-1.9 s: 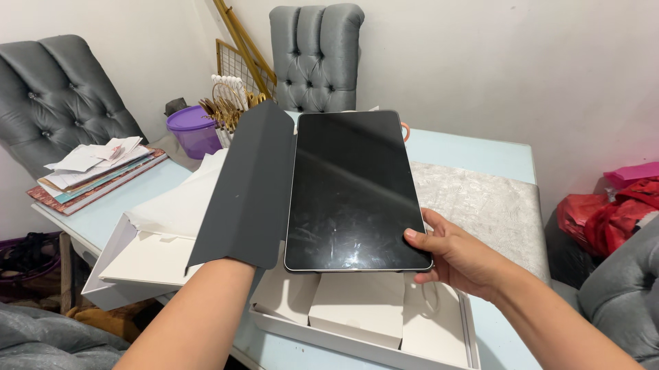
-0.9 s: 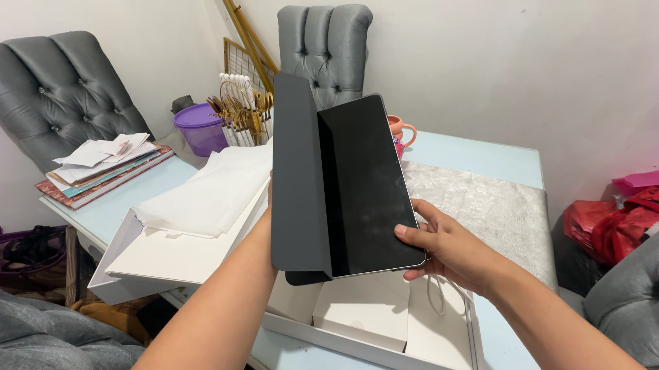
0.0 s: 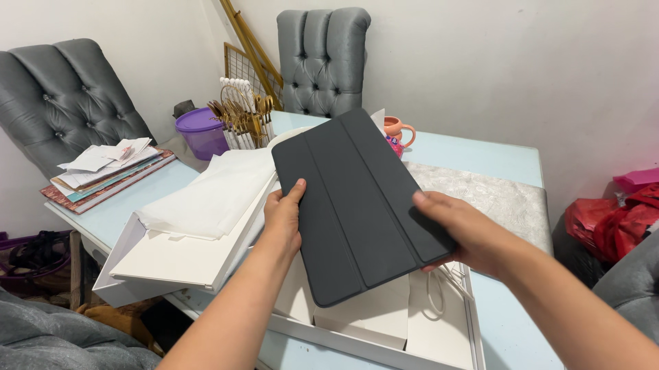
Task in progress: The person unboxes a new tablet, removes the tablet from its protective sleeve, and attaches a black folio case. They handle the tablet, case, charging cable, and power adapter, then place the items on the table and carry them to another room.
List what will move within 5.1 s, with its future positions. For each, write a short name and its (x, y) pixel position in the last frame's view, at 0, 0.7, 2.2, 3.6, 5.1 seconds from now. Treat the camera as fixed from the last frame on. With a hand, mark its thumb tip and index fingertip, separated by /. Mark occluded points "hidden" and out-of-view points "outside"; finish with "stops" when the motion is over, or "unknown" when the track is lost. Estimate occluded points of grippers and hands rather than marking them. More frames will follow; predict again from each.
tablet in black folio case: (358, 206) (366, 138) (328, 184) (321, 211) (497, 196)
left hand: (302, 180)/(297, 189) (369, 101)/(337, 129) (283, 203)/(283, 202) (226, 140)/(270, 123) (400, 168)/(390, 162)
right hand: (421, 191)/(407, 217) (408, 167)/(413, 137) (395, 197)/(385, 204) (371, 214)/(350, 237) (567, 223)/(550, 222)

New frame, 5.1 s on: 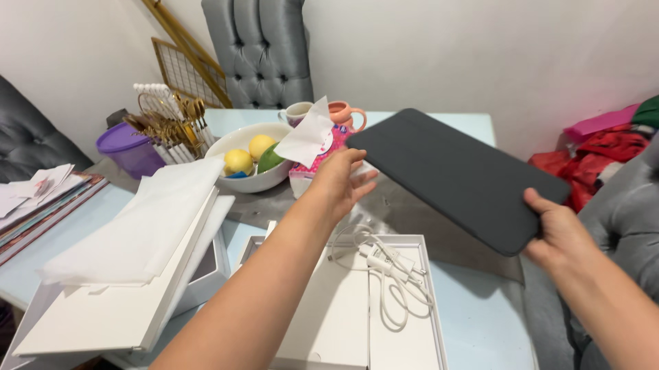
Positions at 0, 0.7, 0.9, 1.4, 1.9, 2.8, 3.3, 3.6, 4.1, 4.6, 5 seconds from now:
tablet in black folio case: (458, 177) (442, 204) (436, 202) (379, 183) stops
white power adapter with cable: (391, 269) (391, 269) (391, 269) (333, 228) (313, 188) (379, 130) (408, 186) (394, 178) stops
small white box with flap: hidden hidden (211, 229) (211, 229) (211, 229) (211, 229) (211, 229) (211, 229) (192, 221) (199, 225) (214, 221)
left hand: (359, 157)/(350, 152) (283, 203)/(294, 182) (263, 217)/(275, 196) (242, 247)/(225, 224) (249, 245)/(234, 214) (251, 250)/(255, 220) (205, 249)/(197, 213) (202, 255)/(188, 236) (219, 254)/(204, 220) (214, 278)/(221, 275) (163, 264)/(174, 248)
right hand: (530, 189)/(515, 189) (487, 220)/(494, 253) (480, 221)/(505, 248) (349, 238)/(365, 197) (340, 181)/(355, 159) (393, 111)/(391, 114) (403, 187)/(417, 170) (322, 175)/(323, 155) (247, 229)/(229, 201) (252, 242)/(215, 219) (240, 238)/(227, 208)

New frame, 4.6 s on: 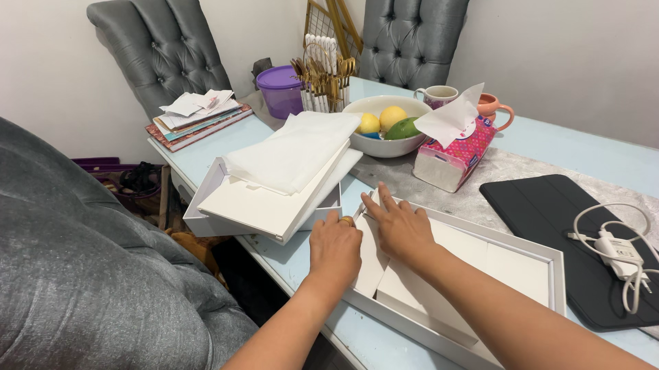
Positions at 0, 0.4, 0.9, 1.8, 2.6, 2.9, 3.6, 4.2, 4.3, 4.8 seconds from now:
flat white cardboard box with pull tab: (276, 185) (276, 185) (292, 181) (260, 162) (451, 223) (482, 261) (359, 151) (433, 168) (450, 175) (370, 148)
translucent white protective sleeves: (293, 150) (293, 150) (293, 150) (292, 143) (481, 171) (514, 201) (508, 255) (576, 246) (579, 245) (532, 271)
white foam sheet: (332, 180) (332, 180) (332, 180) hidden hidden hidden (521, 335) (555, 366) stops
small white box with flap: (377, 201) (384, 203) (384, 197) (408, 238) stops
left hand: (346, 247)/(353, 248) (320, 215)/(332, 206) (299, 178)/(281, 150) (290, 183)/(291, 182) (393, 176)/(393, 173) (408, 200)/(411, 198) (296, 175)/(311, 168) (373, 138)/(370, 125) (386, 142)/(383, 131) (298, 149)/(305, 145)
right hand: (386, 233)/(364, 196) (377, 223)/(377, 191) (379, 218)/(374, 195) (306, 165)/(313, 174) (556, 207)/(543, 205) (577, 246)/(556, 255) (588, 286)/(576, 292) (622, 276)/(644, 276) (612, 277)/(650, 270) (631, 363)/(601, 337)

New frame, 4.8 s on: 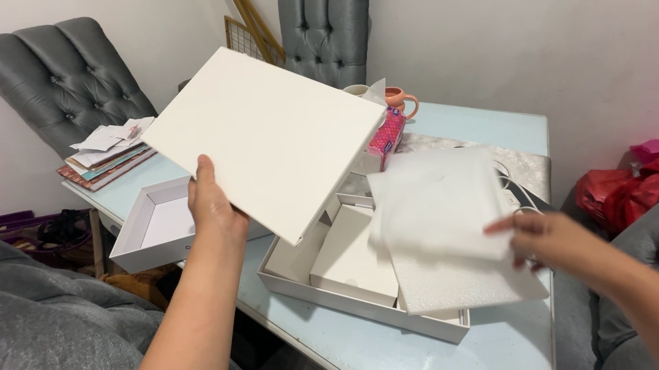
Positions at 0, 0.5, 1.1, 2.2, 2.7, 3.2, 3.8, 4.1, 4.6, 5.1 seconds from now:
flat white cardboard box with pull tab: (268, 139) (296, 164) (214, 155) (221, 157) (224, 160) (221, 165) (217, 168) (212, 171) (194, 179) (201, 176)
translucent white protective sleeves: (438, 203) (446, 229) (437, 145) (287, 172) stops
white foam sheet: (461, 269) (452, 296) (430, 226) hidden hidden hidden hidden hidden hidden hidden
small white box with flap: (327, 211) (327, 211) (327, 211) (276, 184) (267, 185) (272, 182) (265, 186) (264, 186) (270, 185) (270, 185)
left hand: (202, 159)/(211, 154) (227, 172)/(235, 170) (167, 206)/(191, 186) (159, 201)/(187, 190) (166, 201)/(192, 191) (162, 205)/(188, 194) (159, 208)/(186, 197) (152, 212)/(180, 200) (131, 225)/(162, 212) (133, 221)/(164, 207)
right hand: (517, 246)/(497, 236) (491, 236)/(517, 248) (497, 175)/(500, 182) (305, 195)/(312, 165) (293, 209)/(283, 171) (298, 200)/(292, 161) (288, 193)/(278, 157) (279, 202)/(272, 184) (258, 231)/(252, 232) (262, 240)/(263, 241)

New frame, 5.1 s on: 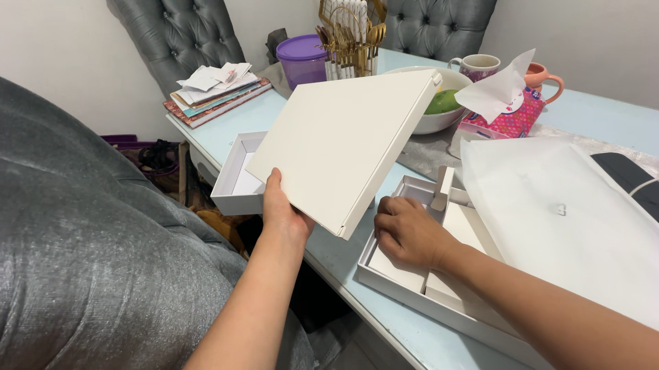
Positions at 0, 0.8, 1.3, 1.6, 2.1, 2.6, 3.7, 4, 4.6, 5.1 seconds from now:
flat white cardboard box with pull tab: (342, 146) (364, 143) (366, 150) (369, 152) (367, 150) (371, 153) (340, 146) (339, 143) (378, 149) (386, 157)
translucent white protective sleeves: (566, 226) (566, 226) (566, 226) (566, 226) (566, 226) (566, 226) (599, 190) (504, 256) (537, 260) (534, 251)
small white box with flap: (430, 191) (421, 197) (430, 197) (427, 200) (428, 201) (432, 212) (414, 213) hidden hidden hidden
left hand: (272, 171)/(297, 165) (296, 165)/(319, 160) (299, 166)/(321, 166) (298, 167)/(322, 166) (297, 165)/(320, 164) (302, 167)/(325, 165) (272, 167)/(297, 160) (270, 166)/(297, 157) (301, 161)/(329, 156) (308, 165)/(332, 160)
right hand: (384, 237)/(382, 236) (430, 200)/(424, 179) (420, 216)/(413, 182) (443, 204)/(446, 163) (409, 217)/(417, 182) (414, 221)/(412, 215) (617, 150)/(625, 152) (475, 207)/(479, 179) (443, 295)/(427, 246) (442, 284)/(400, 235)

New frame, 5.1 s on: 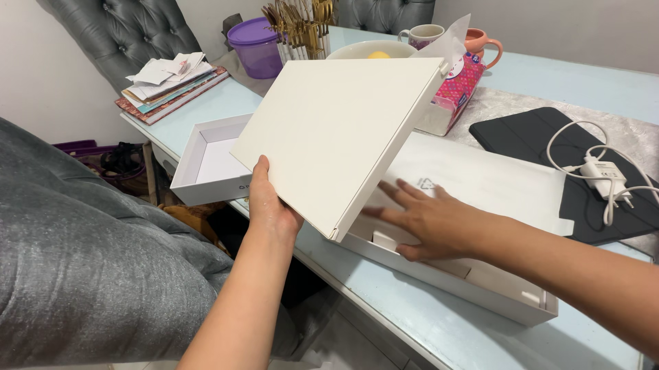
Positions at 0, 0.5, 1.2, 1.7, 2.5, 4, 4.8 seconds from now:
flat white cardboard box with pull tab: (338, 140) (338, 141) (349, 148) (346, 144) (419, 208) (472, 247) (458, 229)
translucent white protective sleeves: (458, 200) (457, 204) (439, 210) (438, 213) (519, 267) stops
left hand: (262, 159)/(288, 151) (263, 160)/(290, 152) (274, 162)/(301, 154) (273, 158)/(300, 152) (370, 215)/(373, 233) (348, 221)/(348, 215) (336, 211)/(347, 206)
right hand: (403, 250)/(361, 211) (393, 246)/(372, 212) (447, 267)/(429, 228) (457, 176)/(465, 154) (488, 181)/(486, 179) (576, 235)/(603, 226) (569, 214)/(583, 220)

